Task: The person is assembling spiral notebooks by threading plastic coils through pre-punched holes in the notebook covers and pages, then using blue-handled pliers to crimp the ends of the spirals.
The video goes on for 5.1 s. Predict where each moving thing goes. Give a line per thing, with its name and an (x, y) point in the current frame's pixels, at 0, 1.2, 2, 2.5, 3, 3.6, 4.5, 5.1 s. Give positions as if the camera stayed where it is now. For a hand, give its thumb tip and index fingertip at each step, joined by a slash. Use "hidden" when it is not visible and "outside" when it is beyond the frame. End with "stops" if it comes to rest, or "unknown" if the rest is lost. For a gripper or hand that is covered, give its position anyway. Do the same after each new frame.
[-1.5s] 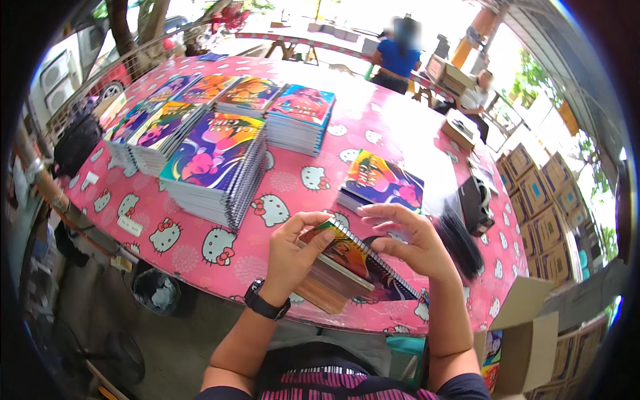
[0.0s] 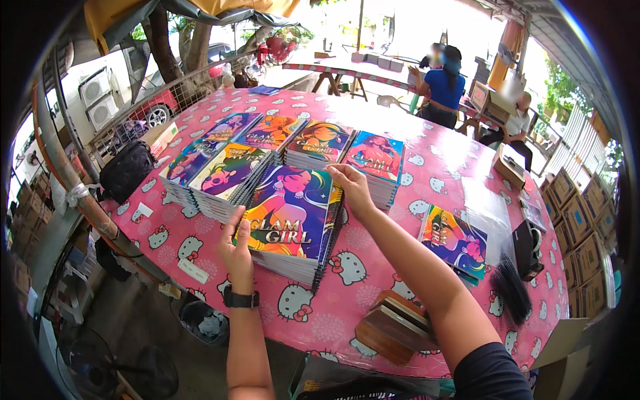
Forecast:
Glam Girl notebook: (455, 238) (472, 246) (417, 311) (403, 315) (417, 321) (413, 316) stops
black spiral coil: hidden hidden hidden hidden (521, 288) (472, 339) (467, 356) (472, 358)
left hand: (241, 221)/(236, 209) (389, 285)/(382, 259) (364, 287)/(362, 266) (372, 280)/(377, 270) (375, 279)/(367, 254) (453, 342)/(456, 320) (451, 345)/(458, 337) (458, 345)/(452, 338)
right hand: (331, 171)/(327, 168) (487, 260)/(499, 255) (442, 341)/(459, 320) (496, 300)/(505, 293) (521, 290)/(525, 280) (471, 342)/(469, 330) (469, 337)/(466, 322) (452, 326)/(454, 311)

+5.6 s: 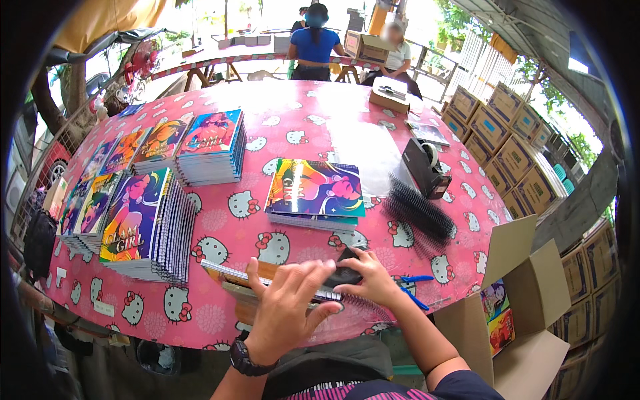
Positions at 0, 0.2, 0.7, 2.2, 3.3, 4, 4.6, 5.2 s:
Glam Girl notebook: (265, 284) (270, 286) (261, 288) (277, 284) (279, 291) (274, 296) (125, 199) (142, 217)
black spiral coil: (367, 305) (359, 308) (357, 301) (319, 284) (299, 278) (278, 276) (166, 193) (178, 220)
black rounded rubber pad: (346, 269) (351, 289) (326, 272) (288, 251) stops
left hand: (337, 304)/(327, 278) (312, 303)/(299, 280) (317, 301)/(294, 260) (240, 272)/(218, 248) (256, 272)/(242, 252) (286, 278)/(265, 259) (99, 244)/(90, 237) (93, 250)/(108, 235)
right hand: (337, 292)/(340, 264) (366, 297)/(340, 282) (340, 283)/(332, 272) (287, 256)/(280, 249) (286, 277)/(274, 238) (282, 282)/(269, 257) (163, 137)/(165, 129) (174, 168)/(166, 167)

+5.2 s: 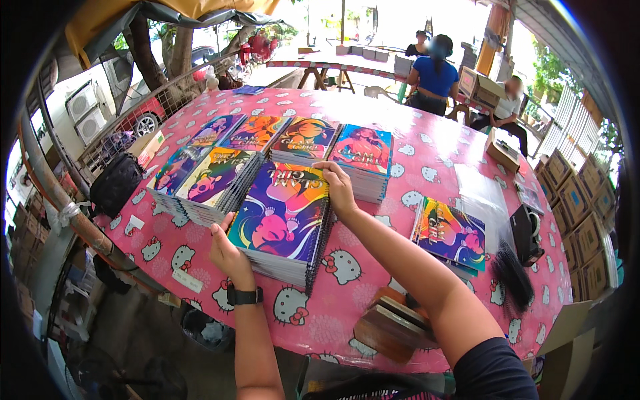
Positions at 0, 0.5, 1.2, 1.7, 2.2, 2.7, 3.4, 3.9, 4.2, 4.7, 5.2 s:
Glam Girl notebook: (451, 232) (450, 233) (430, 298) (414, 310) (395, 307) (393, 313) (404, 318) (406, 315) (409, 314) stops
black spiral coil: hidden hidden hidden hidden hidden hidden hidden hidden (510, 282) (480, 334) (478, 341)
left hand: (211, 225)/(230, 214) (204, 285)/(200, 269) (376, 281)/(374, 267) (362, 283)/(362, 269) (350, 283)/(348, 266) (359, 283)/(359, 268) (370, 280)/(372, 267) (456, 343)/(451, 324) (461, 342)/(460, 325) (452, 337)/(459, 332) (453, 339)/(457, 335)
right hand: (325, 171)/(315, 167) (468, 232)/(479, 225) (460, 330)/(475, 322) (445, 344)/(461, 336) (439, 347)/(453, 334) (437, 329)/(441, 316) (497, 291)/(501, 283) (496, 289)/(501, 279) (506, 286)/(510, 274) (477, 341)/(473, 325) (477, 339)/(471, 333)

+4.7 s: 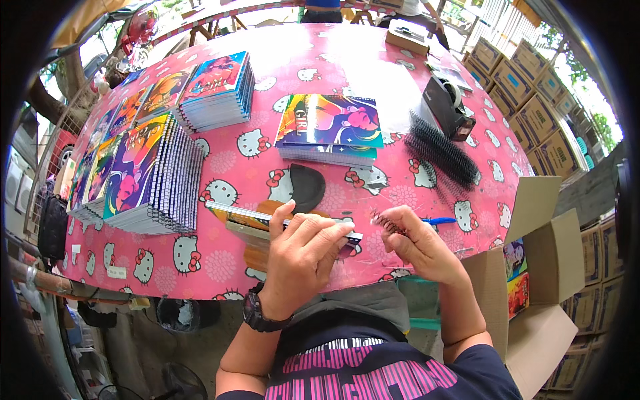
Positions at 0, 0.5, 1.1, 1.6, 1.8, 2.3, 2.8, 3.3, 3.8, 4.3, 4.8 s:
black spiral coil: (390, 227) (388, 237) (389, 233) (382, 254) (385, 257) (385, 256) (398, 253) (390, 255) (354, 247) (347, 243) (331, 240)
black rounded rubber pad: (306, 187) (306, 187) (306, 187) (306, 187) (306, 187) (334, 201) (377, 211) (352, 236) (324, 209) (302, 194) (275, 207)
left hand: (342, 239)/(348, 230) (342, 241)/(344, 236) (341, 242)/(344, 234) (353, 252)/(352, 246) (358, 255)/(355, 243) (359, 254)/(352, 230) (333, 249)/(323, 214) (317, 244)/(296, 201) (300, 242)/(278, 197) (245, 225)/(218, 198) (228, 220)/(217, 201)
right hand: (387, 238)/(376, 217) (384, 236)/(373, 229) (381, 237)/(373, 223) (368, 235)/(355, 211) (333, 209)/(321, 181) (335, 227)/(326, 192) (389, 225)/(362, 215) (361, 235)/(343, 217) (336, 222)/(323, 207) (307, 214)/(297, 200) (280, 208)/(275, 197)

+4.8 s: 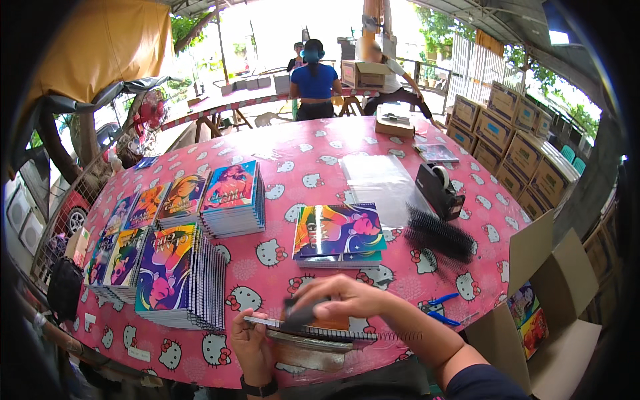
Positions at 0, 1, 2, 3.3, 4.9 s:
Glam Girl notebook: (311, 331) (323, 330) (353, 348) (128, 219) (166, 270)
black spiral coil: (352, 335) (322, 326) (337, 333) (182, 203) (195, 275)
black rounded rubber pad: (303, 313) (324, 300) (319, 298) stops
left hand: (261, 323)/(249, 307) (260, 317)/(259, 307) (331, 337)/(324, 329) (111, 284)/(70, 267) (133, 304)/(134, 295)
right hand: (310, 316)/(302, 305) (318, 308)/(311, 282) (341, 348)/(330, 323) (154, 174)/(143, 135) (189, 220)/(189, 230)

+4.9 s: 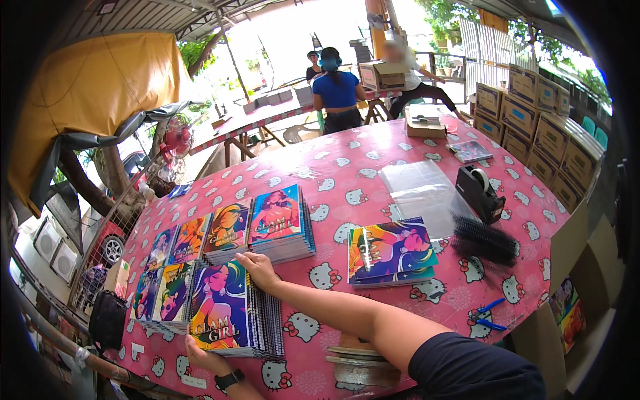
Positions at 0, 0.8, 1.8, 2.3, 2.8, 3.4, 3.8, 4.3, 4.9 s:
Glam Girl notebook: (390, 250) (390, 250) (390, 250) (390, 251) (406, 242) (369, 341) (369, 352) (390, 332) (371, 359)
left hand: (187, 338)/(187, 328) (191, 357)/(195, 342) (197, 358)/(187, 358) (196, 360)/(186, 359) (177, 371)/(165, 372) (304, 358)/(290, 340) (307, 356)/(297, 338) (328, 339)/(321, 321) (307, 353)/(301, 336)
right hand: (238, 253)/(238, 261) (398, 246)/(396, 240) (415, 253)/(418, 249) (416, 253)/(418, 250) (432, 245)/(437, 237) (409, 364)/(411, 342) (411, 369)/(413, 352) (427, 351)/(427, 339) (416, 362)/(420, 331)

